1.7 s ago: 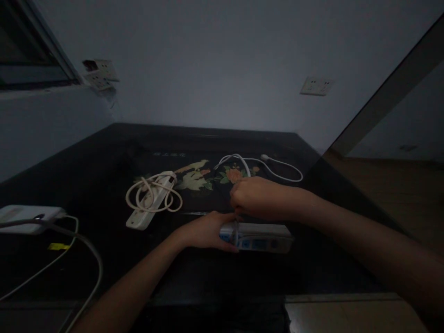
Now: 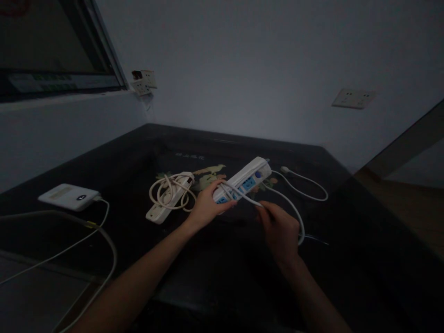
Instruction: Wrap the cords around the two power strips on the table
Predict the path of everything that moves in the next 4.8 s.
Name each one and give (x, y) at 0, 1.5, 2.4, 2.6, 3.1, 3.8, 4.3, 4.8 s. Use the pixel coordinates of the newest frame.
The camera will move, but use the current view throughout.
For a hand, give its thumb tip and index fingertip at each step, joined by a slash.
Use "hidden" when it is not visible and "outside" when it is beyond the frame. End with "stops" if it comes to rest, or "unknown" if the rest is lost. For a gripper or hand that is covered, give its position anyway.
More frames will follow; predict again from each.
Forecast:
white power strip with blue sockets and cord: (243, 181) (248, 190) (247, 191) (247, 190) (231, 175) (263, 297) (272, 309) (238, 218)
left hand: (236, 201)/(228, 184) (241, 206)/(241, 201) (238, 199)/(240, 202) (235, 196)/(240, 201) (209, 192)/(234, 194) (211, 305)/(233, 264) (229, 323)/(238, 280) (199, 271)/(226, 232)
right hand: (259, 207)/(254, 206) (252, 220)/(245, 225) (249, 224)/(246, 226) (250, 222)/(255, 231) (270, 225)/(264, 237) (264, 217)/(270, 225) (240, 208)/(248, 211) unknown

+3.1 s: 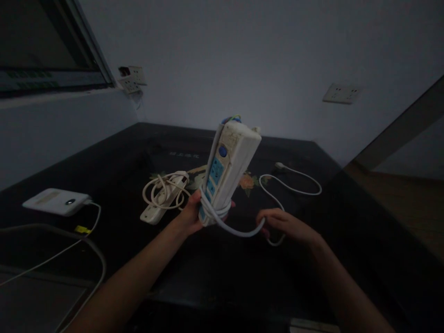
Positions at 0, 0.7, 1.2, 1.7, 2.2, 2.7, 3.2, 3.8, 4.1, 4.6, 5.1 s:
white power strip with blue sockets and cord: (224, 172) (257, 289) (265, 299) (229, 214) (189, 200) (200, 212) outside (250, 265) (235, 232) (225, 218) (231, 230)
left hand: (201, 190)/(227, 190) (205, 300)/(228, 259) (224, 316)/(233, 275) (191, 268)/(219, 228) (176, 205)/(197, 202) (177, 247)/(204, 232) outside/(237, 321) (237, 284)/(240, 242) (222, 257)/(219, 221) (213, 253)/(204, 219) (219, 257)/(216, 227)
right hand: (264, 219)/(258, 231) (257, 212)/(262, 219) (233, 204)/(241, 207) unknown

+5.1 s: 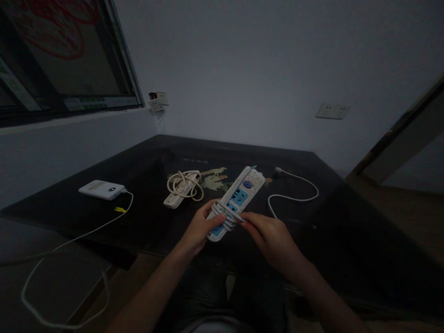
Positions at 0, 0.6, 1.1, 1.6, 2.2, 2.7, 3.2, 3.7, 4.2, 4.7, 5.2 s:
white power strip with blue sockets and cord: (236, 202) (236, 205) (230, 203) (218, 194) (208, 187) (216, 186) (215, 182) (214, 187) (255, 240) (232, 211) (224, 189)
left hand: (228, 215)/(225, 202) (225, 212)/(227, 209) (220, 210)/(226, 211) (203, 203)/(219, 203) (193, 196)/(210, 195) (188, 200)/(215, 193) (186, 194)/(211, 195) (192, 196)/(216, 201) (235, 254)/(238, 222) (230, 222)/(228, 203) (216, 197)/(216, 190)
right hand: (243, 224)/(233, 220) (245, 229)/(240, 228) (241, 227)/(244, 230) (260, 239)/(256, 244) (270, 211)/(271, 220) (240, 195)/(241, 198) (237, 206)/(240, 207) (249, 206)/(253, 210) (242, 198)/(248, 196) (237, 209)/(240, 210) (238, 223)/(235, 233)

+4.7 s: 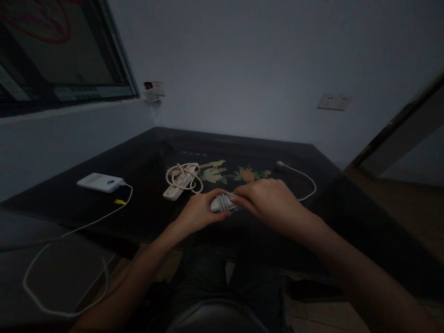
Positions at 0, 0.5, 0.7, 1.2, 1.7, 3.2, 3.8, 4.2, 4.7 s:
white power strip with blue sockets and cord: (230, 202) (222, 180) (226, 185) (231, 197) (226, 193) (221, 183) (219, 185) (241, 196) (221, 183)
left hand: (228, 212)/(226, 194) (214, 188)/(214, 181) (218, 193)/(217, 187) (218, 195)/(222, 200) (213, 192)/(222, 196) (211, 193)/(217, 191) (212, 196)/(214, 192) (214, 219)/(232, 206) (207, 196)/(221, 194)
right hand: (235, 199)/(238, 200) (236, 213)/(233, 222) (235, 226)/(237, 234) (238, 242)/(240, 242) (250, 217)/(253, 223) (281, 232)/(280, 245) (281, 231)/(279, 241) (255, 217)/(263, 228) (260, 220)/(273, 230)

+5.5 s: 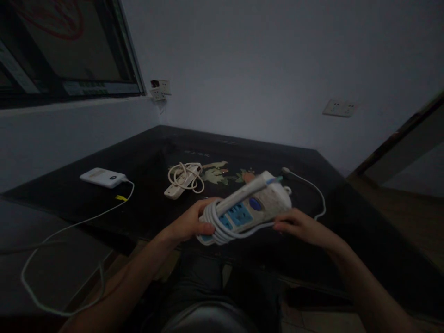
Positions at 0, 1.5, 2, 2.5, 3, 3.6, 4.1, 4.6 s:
white power strip with blue sockets and cord: (244, 211) (229, 187) (211, 176) (212, 178) (217, 184) (210, 176) (210, 179) (273, 250)
left hand: (213, 228)/(230, 209) (223, 206)/(218, 188) (207, 188)/(205, 182) (207, 190)/(201, 175) (209, 194)/(206, 181) (203, 188)/(197, 175) (196, 197)/(196, 175) (205, 271)/(233, 215)
right hand: (270, 226)/(281, 238) (244, 207)/(246, 219) (254, 231)/(260, 244) (266, 234)/(265, 241) (264, 224)/(263, 231) (263, 230)/(258, 233) (267, 224)/(258, 223) unknown

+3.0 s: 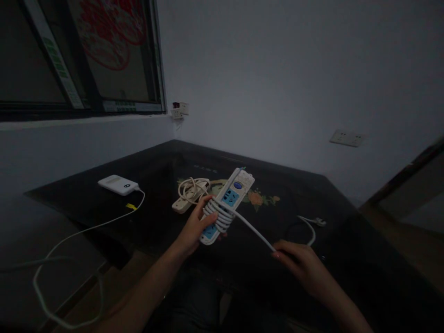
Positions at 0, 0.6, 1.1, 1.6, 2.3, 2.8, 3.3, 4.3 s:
white power strip with blue sockets and cord: (226, 203) (221, 195) (221, 199) (284, 282) (239, 217) (244, 209) (241, 206) (240, 209)
left hand: (219, 214)/(215, 200) (214, 207)/(208, 193) (209, 217)/(208, 194) (218, 295)/(244, 239) (235, 231)/(238, 204) (234, 228)/(234, 201) (232, 228)/(229, 201) (234, 231)/(226, 207)
right hand: (271, 251)/(270, 259) (270, 258)/(265, 261) (275, 252)/(265, 249) unknown

